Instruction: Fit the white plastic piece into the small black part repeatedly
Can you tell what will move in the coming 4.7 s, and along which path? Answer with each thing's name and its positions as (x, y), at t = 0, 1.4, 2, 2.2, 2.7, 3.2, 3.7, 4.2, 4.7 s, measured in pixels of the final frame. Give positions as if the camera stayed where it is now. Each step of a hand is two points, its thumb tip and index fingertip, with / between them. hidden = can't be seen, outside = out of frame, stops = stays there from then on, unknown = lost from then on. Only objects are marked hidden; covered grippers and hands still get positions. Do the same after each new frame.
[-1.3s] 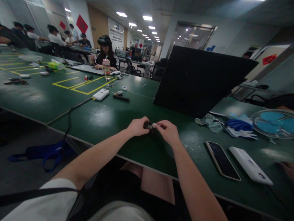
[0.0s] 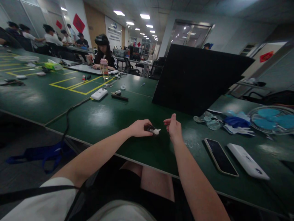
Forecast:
small black part: (148, 128) (108, 109) (131, 109) (154, 123) (139, 110) (145, 120) stops
white pointed plastic piece: (157, 131) (112, 112) (125, 119) (130, 122) (148, 132) (148, 132) (148, 132) (143, 142) (141, 131)
small round pale ring: hidden hidden hidden hidden (152, 126) (152, 121) (148, 123) (145, 120) (145, 121)
left hand: (152, 135)/(152, 127) (105, 109)/(111, 108) (133, 112)/(130, 108) (153, 125)/(151, 118) (140, 112)/(138, 108) (145, 123)/(146, 115) (147, 126)/(148, 118) (144, 122)/(144, 114) (144, 123)/(144, 116)

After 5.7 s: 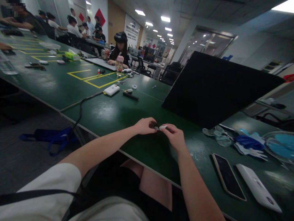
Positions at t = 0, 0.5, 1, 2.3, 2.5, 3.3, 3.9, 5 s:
small black part: (153, 125) (153, 126) (130, 110) (170, 135) (174, 136) (152, 120) (154, 123) (154, 124)
white pointed plastic piece: (163, 127) (161, 130) (135, 113) hidden hidden (156, 140) (156, 140) (161, 128)
left hand: (157, 131)/(156, 123) (156, 132)/(156, 124) (130, 115)/(133, 108) (173, 139)/(169, 130) (178, 142)/(174, 133) (151, 122)/(152, 114) (155, 128)/(157, 120) (154, 127)/(156, 120)
right hand: (162, 129)/(161, 126) (170, 124)/(167, 126) (165, 128)/(166, 131) (189, 123)/(178, 129) (188, 123)/(178, 129) (161, 125)/(162, 125) (159, 128)/(156, 127) (161, 129)/(159, 125)

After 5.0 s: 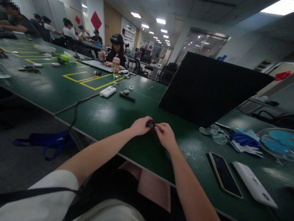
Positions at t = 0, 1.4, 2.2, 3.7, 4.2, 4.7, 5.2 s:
small black part: (150, 124) (151, 126) (123, 114) (161, 124) (151, 120) (151, 127) (150, 124)
white pointed plastic piece: (157, 128) (156, 130) (129, 116) (161, 144) (161, 144) (161, 144) (156, 146)
small round pale ring: (151, 125) hidden hidden hidden (159, 133) (154, 129) (151, 125)
left hand: (150, 127)/(152, 120) (154, 132)/(153, 124) (125, 119)/(126, 111) (164, 125)/(161, 121) (151, 123)/(150, 116) (153, 131)/(155, 124) (150, 127)/(150, 119)
right hand: (157, 129)/(155, 125) (158, 127)/(158, 127) (164, 124)/(161, 132) (172, 125)/(169, 128) (159, 132)/(159, 131) (155, 128)/(155, 127) (158, 144)/(158, 139)

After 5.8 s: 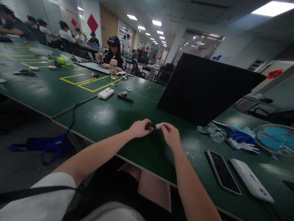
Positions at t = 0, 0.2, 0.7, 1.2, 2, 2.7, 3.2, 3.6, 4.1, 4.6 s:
small black part: (149, 126) (149, 127) (149, 127) (148, 127) (153, 126) (157, 125) (156, 118) (148, 121) (147, 124) (148, 125)
white pointed plastic piece: (159, 126) (154, 129) (156, 128) (156, 129) (111, 115) (138, 128) (156, 136) stops
small round pale ring: (151, 128) (151, 129) (151, 129) hidden hidden hidden (165, 135) (163, 131) (150, 126) (150, 126)
left hand: (151, 131)/(151, 123) (151, 132)/(151, 124) (150, 132)/(151, 124) (151, 132)/(151, 124) (105, 115)/(112, 111) (157, 129)/(155, 122) (155, 120)/(154, 116) (147, 124)/(147, 116) (149, 129)/(151, 121) (149, 129)/(150, 121)
right hand: (160, 126)/(159, 125) (157, 128)/(157, 128) (159, 127)/(158, 127) (163, 124)/(162, 128) (164, 124)/(162, 131) (186, 122)/(175, 127) (169, 127)/(170, 130) (162, 131)/(163, 131) (152, 125)/(153, 124) (156, 124)/(158, 126)

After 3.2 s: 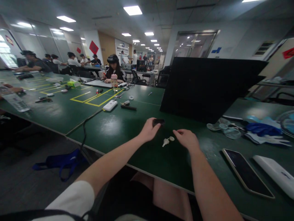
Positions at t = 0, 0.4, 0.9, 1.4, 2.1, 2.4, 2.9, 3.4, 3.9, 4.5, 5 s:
small black part: (158, 122) (152, 127) (152, 130) (152, 131) (152, 132) (152, 133) (152, 133) (153, 134) (152, 133) (134, 124) (121, 117)
white pointed plastic piece: (166, 142) (166, 142) (166, 142) (166, 142) (160, 135) (158, 135) (157, 135) (157, 136) (159, 136) (117, 128) (165, 147)
small round pale ring: (172, 139) (169, 135) (154, 131) (155, 132) (154, 134) (154, 134) (153, 134) hidden hidden hidden (123, 124)
left hand: (159, 125)/(157, 120) (151, 130)/(151, 122) (154, 135)/(155, 126) (154, 134)/(154, 126) (154, 136)/(154, 129) (155, 137)/(155, 129) (155, 137)/(154, 130) (155, 138)/(155, 130) (155, 138)/(154, 130) (112, 127)/(119, 124) (123, 118)/(119, 114)
right hand: (174, 130)/(176, 133) (168, 135)/(169, 134) (157, 130)/(157, 129) (160, 128)/(163, 131) (158, 136)/(157, 132) (158, 136)/(157, 135) (159, 135)/(158, 134) (159, 135)/(159, 136) (177, 123)/(172, 132) (172, 126)/(170, 134) (173, 132)/(173, 128)

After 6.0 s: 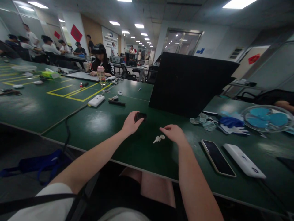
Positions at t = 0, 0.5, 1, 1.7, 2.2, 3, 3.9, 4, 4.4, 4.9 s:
small black part: (141, 116) (145, 125) (143, 126) (140, 124) (142, 127) (144, 131) (88, 112) (88, 109) (126, 117) (151, 123)
white pointed plastic piece: (157, 139) (157, 139) (157, 139) (147, 125) (148, 128) (152, 133) (92, 121) stops
small round pale ring: (163, 137) (155, 126) (145, 127) (142, 125) (144, 128) hidden (101, 120) stops
left hand: (143, 119)/(140, 113) (144, 129)/(145, 120) (144, 129)/(145, 122) (142, 127)/(142, 121) (144, 131)/(144, 124) (146, 136)/(147, 128) (92, 116)/(89, 109) (91, 110)/(86, 106) (129, 119)/(126, 114) (152, 123)/(151, 119)
right hand: (161, 129)/(164, 131) (156, 126)/(157, 126) (152, 127)/(151, 125) (151, 127)/(151, 126) (150, 128)/(149, 128) (167, 118)/(162, 127) (161, 120)/(159, 127) (161, 120)/(158, 127) (165, 118)/(160, 126) (166, 119)/(163, 125)

